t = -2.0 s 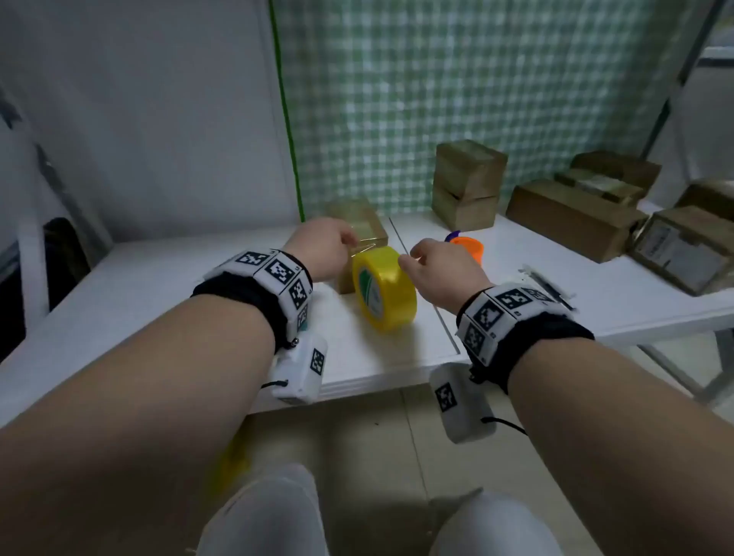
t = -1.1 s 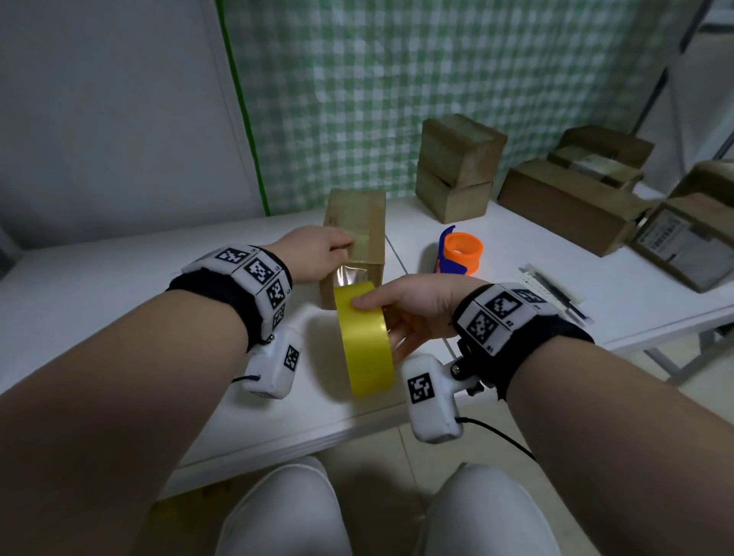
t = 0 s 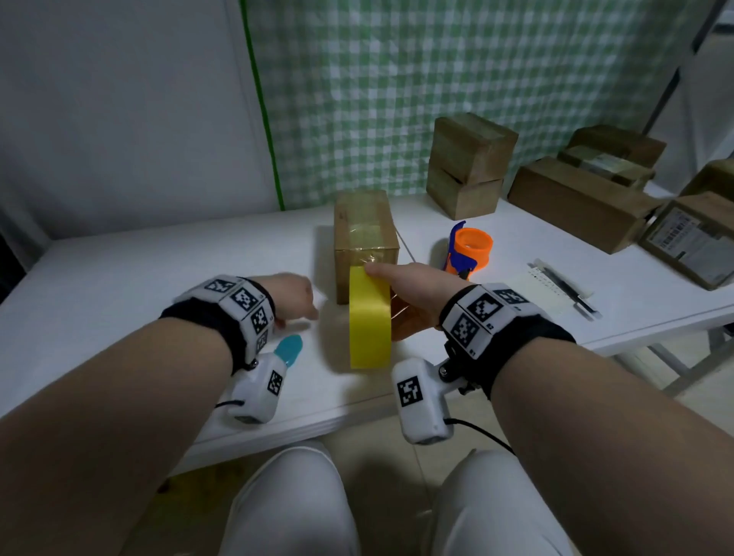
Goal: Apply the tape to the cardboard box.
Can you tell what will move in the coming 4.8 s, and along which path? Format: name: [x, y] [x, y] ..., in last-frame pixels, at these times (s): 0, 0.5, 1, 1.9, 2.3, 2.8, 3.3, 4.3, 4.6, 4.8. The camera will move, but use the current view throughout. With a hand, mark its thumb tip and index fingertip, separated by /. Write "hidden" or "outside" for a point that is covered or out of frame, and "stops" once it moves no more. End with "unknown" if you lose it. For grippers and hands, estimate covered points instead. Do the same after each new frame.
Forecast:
yellow tape roll: [370, 316] [371, 316] [371, 316] [314, 301] [304, 313] [295, 336] stops
small taped cardboard box: [365, 238] [365, 238] [361, 233] [368, 250] [369, 255] [363, 260] [361, 262] [353, 257] stops
teal box cutter: [289, 349] [317, 268] [375, 220] [383, 211] [342, 223] [348, 225] [355, 222] [332, 269] [328, 269] [334, 268]
left hand: [316, 314]/[305, 309] [327, 251]/[323, 251] [352, 210]/[347, 227] [341, 267]/[336, 272] [338, 274]/[327, 285] [329, 284]/[325, 301] [327, 271]/[319, 287] [323, 277]/[323, 289] stops
right hand: [362, 268]/[367, 300] [371, 241]/[395, 258] [369, 223]/[379, 234] [376, 209]/[388, 232] [334, 225]/[341, 243] [339, 225]/[346, 242] [353, 222]/[345, 220] [326, 272]/[334, 273] stops

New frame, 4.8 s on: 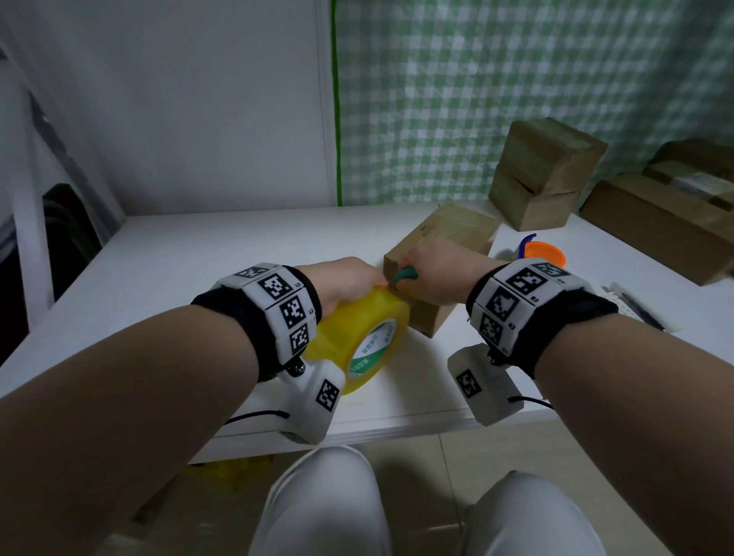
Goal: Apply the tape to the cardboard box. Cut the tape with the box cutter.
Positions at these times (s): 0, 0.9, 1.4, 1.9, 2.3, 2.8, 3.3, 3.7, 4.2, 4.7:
yellow tape roll: [360, 338] [358, 339] [360, 341] [353, 342] [326, 318] [341, 353] [355, 352] stops
small taped cardboard box: [442, 265] [442, 265] [442, 265] [442, 265] [432, 272] [427, 270] [434, 273] [444, 277] stops
teal box cutter: [405, 274] [408, 266] [417, 266] [411, 281] [414, 258] [439, 237] [445, 250] [455, 251] stops
left hand: [392, 282]/[389, 291] [389, 286]/[387, 292] [386, 290]/[384, 298] [375, 286]/[374, 291] [345, 276]/[333, 270] [366, 315]/[355, 293] [410, 274]/[423, 251] [434, 284]/[431, 258] [435, 285]/[437, 264] [436, 286]/[438, 265]
right hand: [396, 280]/[399, 282] [400, 271]/[398, 271] [400, 277]/[410, 285] [401, 294]/[410, 293] [404, 263]/[421, 276] [447, 238]/[434, 225] [447, 256]/[443, 224] [461, 265]/[471, 293] [458, 290]/[463, 290] [450, 303]/[456, 307]

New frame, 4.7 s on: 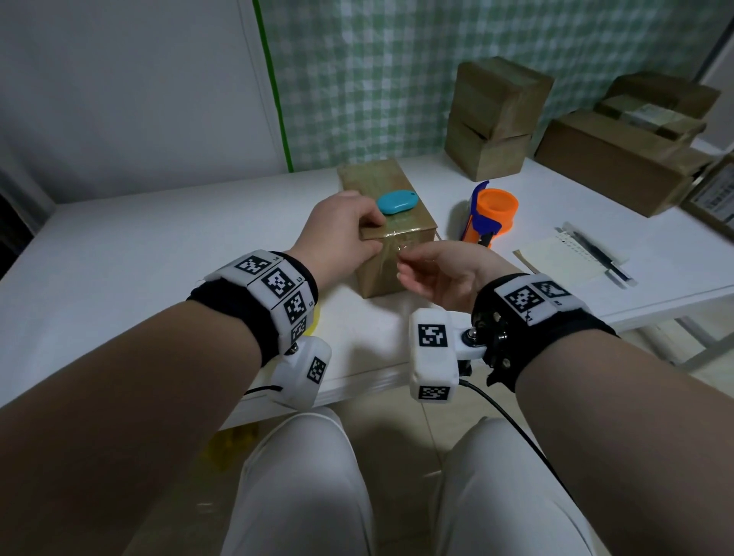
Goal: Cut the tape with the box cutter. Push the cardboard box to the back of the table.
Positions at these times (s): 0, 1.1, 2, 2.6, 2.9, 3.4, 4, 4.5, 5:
small taped cardboard box: [388, 229] [386, 228] [388, 225] [386, 224] [384, 222] [384, 221] [379, 218] [381, 194] [391, 156]
teal box cutter: [397, 202] [397, 202] [397, 202] [397, 202] [397, 202] [397, 202] [389, 199] [400, 184] [402, 242]
left hand: [383, 240]/[383, 218] [403, 240]/[383, 227] [398, 258]/[384, 225] [389, 250]/[385, 220] [382, 252]/[384, 222] [379, 250]/[383, 220] [374, 258]/[363, 198] [349, 229]/[349, 182] [346, 220]/[348, 202]
right hand: [399, 256]/[403, 258] [403, 217]/[419, 217] [397, 255]/[421, 209] [406, 257]/[427, 212] [378, 238]/[423, 205] [398, 249]/[420, 205] [367, 224]/[387, 178] [375, 202]/[411, 169] [416, 178]/[414, 170]

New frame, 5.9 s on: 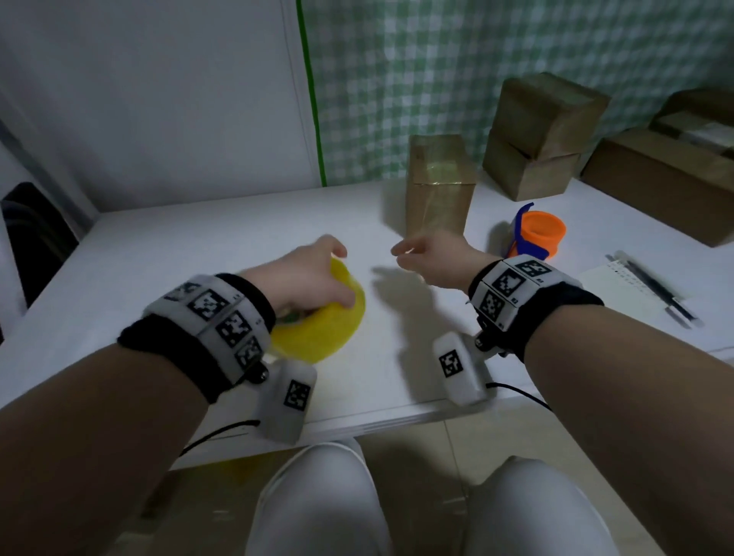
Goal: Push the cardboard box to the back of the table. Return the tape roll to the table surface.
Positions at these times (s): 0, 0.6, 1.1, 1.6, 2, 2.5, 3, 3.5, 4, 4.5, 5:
yellow tape roll: [318, 313] [386, 310] [380, 322] [378, 317] [377, 308] [376, 310] [381, 311] [387, 311] [388, 310] [374, 311] [369, 302]
left hand: [358, 300]/[346, 255] [388, 300]/[370, 235] [380, 265]/[382, 244] [373, 245]/[379, 238] [362, 241]/[373, 234] [362, 231]/[377, 234] [355, 230]/[371, 227] [361, 250]/[371, 242] [382, 289]/[378, 236] [389, 269]/[377, 251] [375, 240]/[378, 239]
right hand: [396, 255]/[390, 250] [392, 256]/[387, 237] [386, 248]/[388, 256] [381, 227]/[381, 229] [393, 236]/[385, 231] [387, 245]/[384, 237] [387, 245]/[384, 239] [393, 246]/[383, 238] [395, 229]/[379, 232] [375, 243]/[364, 243] [379, 228]/[366, 219]

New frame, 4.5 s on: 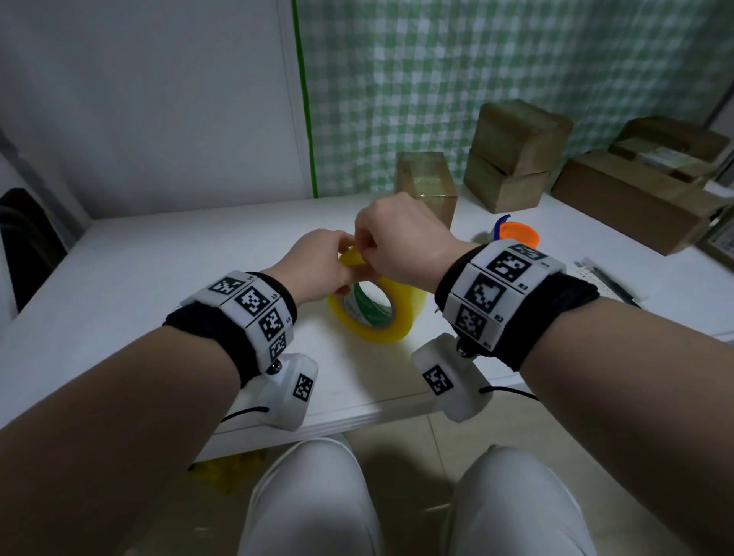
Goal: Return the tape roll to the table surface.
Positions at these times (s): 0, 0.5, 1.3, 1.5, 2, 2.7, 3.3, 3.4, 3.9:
yellow tape roll: [376, 299] [372, 294] [367, 293] [367, 293] [372, 296] [367, 292] [429, 256] [432, 261] [426, 271]
left hand: [383, 271]/[371, 254] [370, 244]/[372, 243] [361, 235]/[363, 210] [357, 234]/[349, 221] [376, 239]/[373, 240] [354, 241]/[356, 236] [372, 249]/[378, 240] [374, 257]/[379, 247] [384, 276]/[387, 270]
right hand: [371, 246]/[361, 247] [374, 233]/[362, 225] [371, 236]/[381, 228] [372, 235]/[363, 231] [375, 232]/[376, 240] [357, 249]/[373, 246] [414, 265]/[407, 253] [417, 276]/[411, 264] [428, 288]/[419, 287]

